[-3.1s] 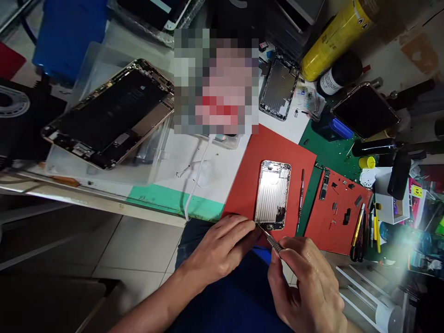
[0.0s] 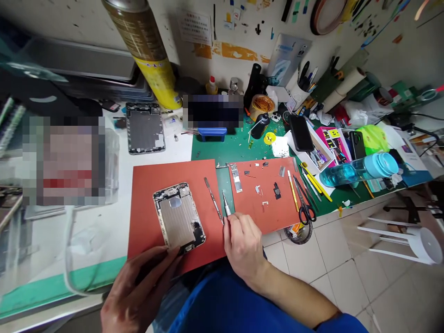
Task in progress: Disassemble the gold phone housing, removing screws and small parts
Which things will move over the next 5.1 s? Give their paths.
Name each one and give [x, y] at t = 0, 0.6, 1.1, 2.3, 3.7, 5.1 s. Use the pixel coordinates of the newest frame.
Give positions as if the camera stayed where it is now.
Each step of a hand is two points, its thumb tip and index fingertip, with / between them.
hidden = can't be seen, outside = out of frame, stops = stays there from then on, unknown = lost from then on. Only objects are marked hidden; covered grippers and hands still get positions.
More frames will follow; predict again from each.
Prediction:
silver precision screwdriver with red cap: [228, 209] [229, 212] [229, 212] [229, 212] [230, 211] [294, 213]
small thin metal bracket: [265, 203] [265, 203] [266, 203] [189, 248] hidden hidden
right hand: [231, 221]/[225, 222] [271, 201]/[267, 200] [271, 202]/[270, 206] [200, 241]/[191, 249] [231, 226]/[230, 223] [285, 216]/[303, 205]

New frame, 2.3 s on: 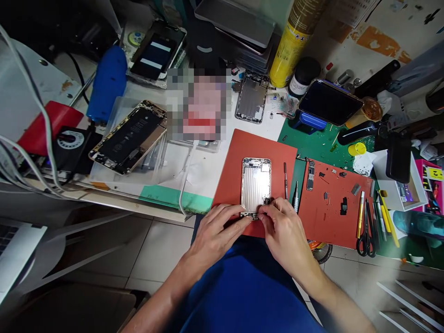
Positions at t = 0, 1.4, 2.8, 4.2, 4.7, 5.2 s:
silver precision screwdriver with red cap: [296, 197] [297, 200] [383, 238] [296, 238] [290, 242] [289, 241]
left hand: [242, 222]/[253, 219] [246, 220]/[247, 216] [244, 211]/[249, 204] [255, 229]/[257, 223] [251, 227]/[255, 228] [251, 228]/[256, 229]
right hand: [267, 214]/[257, 216] [295, 215]/[293, 212] [366, 235]/[401, 236] [297, 242]/[312, 233] [288, 246]/[303, 236] [288, 245]/[303, 236]

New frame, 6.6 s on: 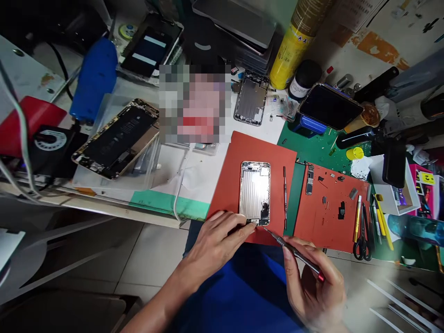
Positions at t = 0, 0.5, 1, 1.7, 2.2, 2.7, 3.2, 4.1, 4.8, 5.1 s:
silver precision screwdriver with red cap: [291, 250] [283, 244] [280, 242] [268, 235] [266, 235] [266, 234] [324, 245] [321, 258] [298, 251] [288, 244]
right hand: [285, 252]/[308, 245] [278, 246]/[290, 235] [276, 246]/[281, 234] [269, 234]/[267, 228] [268, 237]/[263, 231] [267, 237]/[263, 231] [323, 242]/[330, 251] [326, 259]/[336, 260] [293, 255]/[312, 252] [287, 246]/[297, 245]

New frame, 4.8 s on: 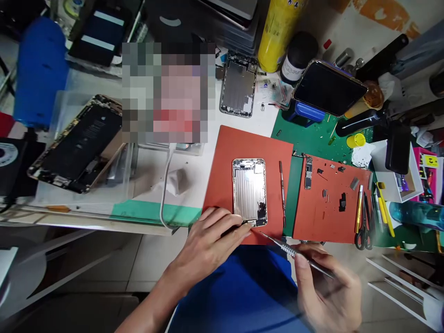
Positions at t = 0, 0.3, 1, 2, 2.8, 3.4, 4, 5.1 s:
silver precision screwdriver with red cap: [297, 254] [286, 248] [279, 245] [265, 242] [263, 242] [264, 243] [263, 239] [261, 239]
left hand: [243, 230]/[252, 228] [242, 228]/[253, 226] [241, 229]/[252, 225] [242, 230]/[248, 230] [238, 231]/[241, 238] stops
right hand: [292, 257]/[312, 258] [286, 249]/[296, 251] [279, 244]/[279, 247] [264, 243]/[257, 240] [264, 241]/[257, 246] [265, 237]/[260, 240] [264, 240]/[258, 241] [262, 238]/[259, 243]

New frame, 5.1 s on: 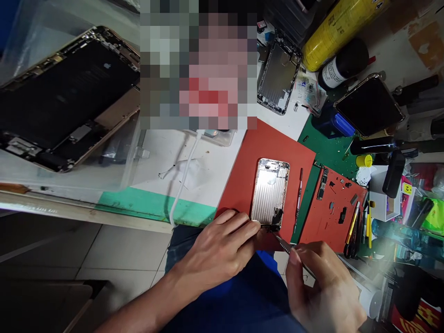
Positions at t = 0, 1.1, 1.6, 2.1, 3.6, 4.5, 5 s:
silver precision screwdriver with red cap: [291, 252] [386, 259] [364, 238] [356, 261] [330, 278] [308, 272] [297, 258]
left hand: [253, 234]/[258, 241] [262, 264]/[289, 259] unknown
right hand: [292, 251]/[290, 256] [389, 260]/[416, 272] [365, 239]/[377, 240] [362, 258]/[368, 253] [325, 278]/[343, 273] [298, 267]/[320, 272] [293, 257]/[299, 259]

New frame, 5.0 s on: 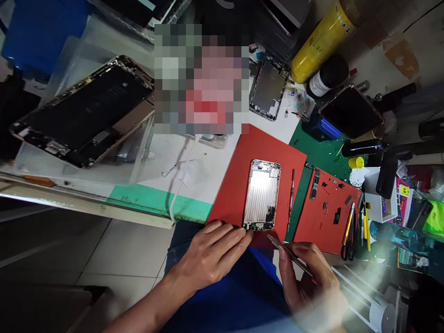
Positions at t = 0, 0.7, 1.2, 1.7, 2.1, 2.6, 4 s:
silver precision screwdriver with red cap: [286, 251] [278, 247] [274, 245] [272, 239] [277, 243] [268, 243] [267, 242]
left hand: [241, 240]/[253, 234] [242, 239]/[248, 242] [242, 239]/[247, 243] [241, 240]/[245, 246] [240, 239]/[246, 245] [243, 237]/[250, 239] [243, 236]/[252, 236]
right hand: [283, 251]/[286, 249] [275, 249]/[272, 249] [276, 248]/[274, 247] [278, 243]/[275, 246] [275, 241]/[274, 241] [274, 244]/[269, 246] [273, 242]/[266, 251]

